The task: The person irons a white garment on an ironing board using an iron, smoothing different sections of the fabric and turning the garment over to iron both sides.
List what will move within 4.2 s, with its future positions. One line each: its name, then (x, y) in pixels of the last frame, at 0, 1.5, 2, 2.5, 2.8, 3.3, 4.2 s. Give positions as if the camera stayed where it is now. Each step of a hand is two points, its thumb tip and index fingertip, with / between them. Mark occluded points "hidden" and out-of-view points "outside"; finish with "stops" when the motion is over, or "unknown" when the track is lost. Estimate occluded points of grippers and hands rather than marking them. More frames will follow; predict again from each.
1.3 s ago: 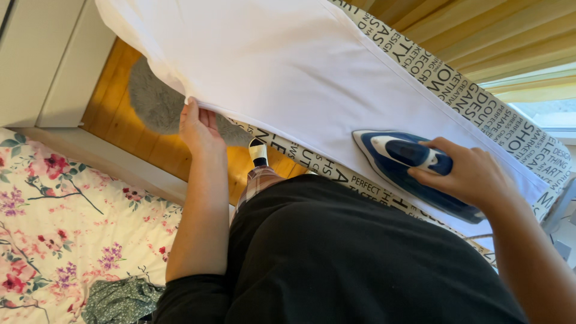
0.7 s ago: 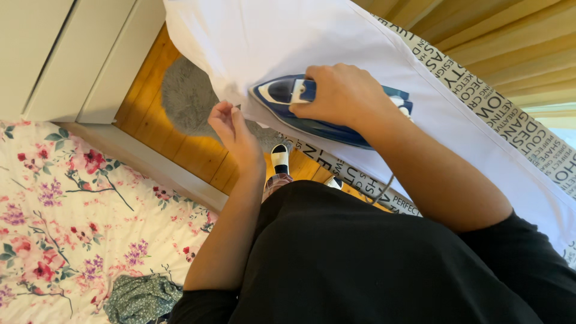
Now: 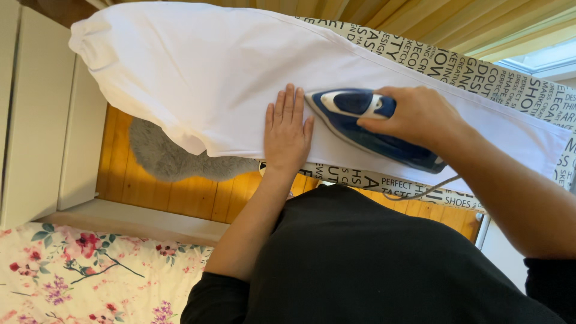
blue and white steam iron: (373, 124) (420, 121) (456, 165) (562, 182) (505, 180) (570, 184) (424, 126)
left hand: (310, 115)/(300, 90) (318, 124)/(309, 94) (384, 124)/(386, 91) (411, 143)/(416, 105) (405, 141)/(414, 107) (403, 139)/(413, 106) (335, 134)/(329, 100)
right hand: (360, 124)/(375, 97) (407, 120)/(418, 104) (450, 155)/(463, 143) outside (509, 151)/(509, 166) outside (412, 104)/(433, 80)

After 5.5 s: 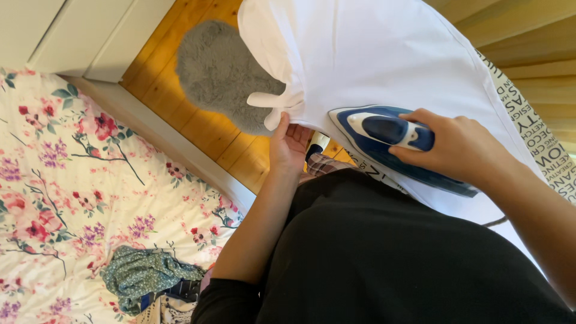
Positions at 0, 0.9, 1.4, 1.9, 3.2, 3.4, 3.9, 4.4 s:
blue and white steam iron: (400, 147) (357, 107) (399, 132) (391, 125) (375, 87) (428, 139) (432, 64) (441, 138)
white trousers: (405, 90) (402, 53) (412, 66) (415, 66) (417, 94) (412, 112) stops
left hand: (285, 113)/(291, 110) (286, 112)/(294, 116) (286, 109)/(296, 111) (285, 108)/(301, 103) (314, 111)/(303, 119) (351, 112)/(364, 105) (373, 105)/(369, 71) (377, 111)/(361, 74)
right hand: (390, 150)/(400, 119) (340, 103)/(359, 76) (383, 122)/(401, 106) (375, 115)/(393, 104) (357, 75)/(377, 59) (411, 128)/(430, 109) (418, 36)/(451, 51) (418, 121)/(431, 99)

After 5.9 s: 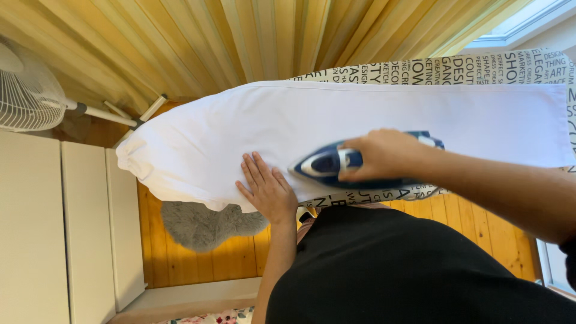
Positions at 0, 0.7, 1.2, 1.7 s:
blue and white steam iron: (364, 164) (454, 146) (541, 146) outside
left hand: (273, 169)/(253, 153) (280, 172)/(258, 156) (324, 163)/(304, 140) (392, 156)/(381, 132)
right hand: (340, 175)/(342, 152) (440, 118)/(459, 134) (540, 112)/(564, 131) outside

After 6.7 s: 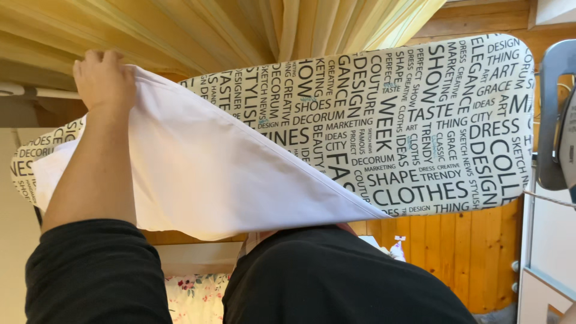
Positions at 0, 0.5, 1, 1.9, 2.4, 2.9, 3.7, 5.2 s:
blue and white steam iron: (569, 144) (569, 144) (481, 184) (252, 150) (352, 206) (287, 178) (290, 183) (265, 183)
white trousers: (212, 167) (210, 177) (226, 172) (193, 177) (201, 172) (187, 170) (199, 171) (181, 178)
left hand: (123, 66)/(120, 58) (131, 127)/(107, 110) (148, 122)/(131, 121) (140, 109)/(142, 115) (155, 98)/(146, 94) (149, 93)/(138, 95) (163, 119)/(138, 113) (194, 242)/(197, 253)

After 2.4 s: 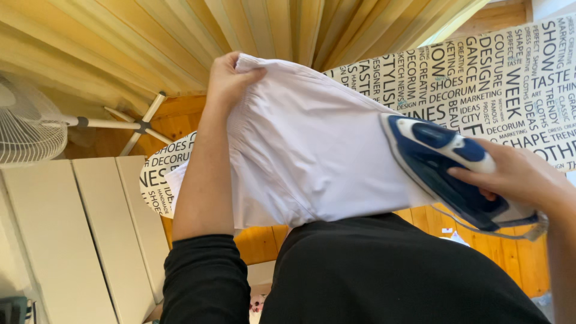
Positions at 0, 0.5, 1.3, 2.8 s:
blue and white steam iron: (455, 171) (390, 149) (392, 155) (366, 158)
white trousers: (311, 148) (298, 146) (300, 151) (292, 156)
left hand: (264, 72)/(256, 68) (264, 63)/(252, 67) (265, 97)/(237, 94) (315, 224)/(312, 239)
right hand: (449, 169)/(462, 154) (381, 150)/(380, 135) (378, 156)/(386, 141) (345, 168)/(357, 158)

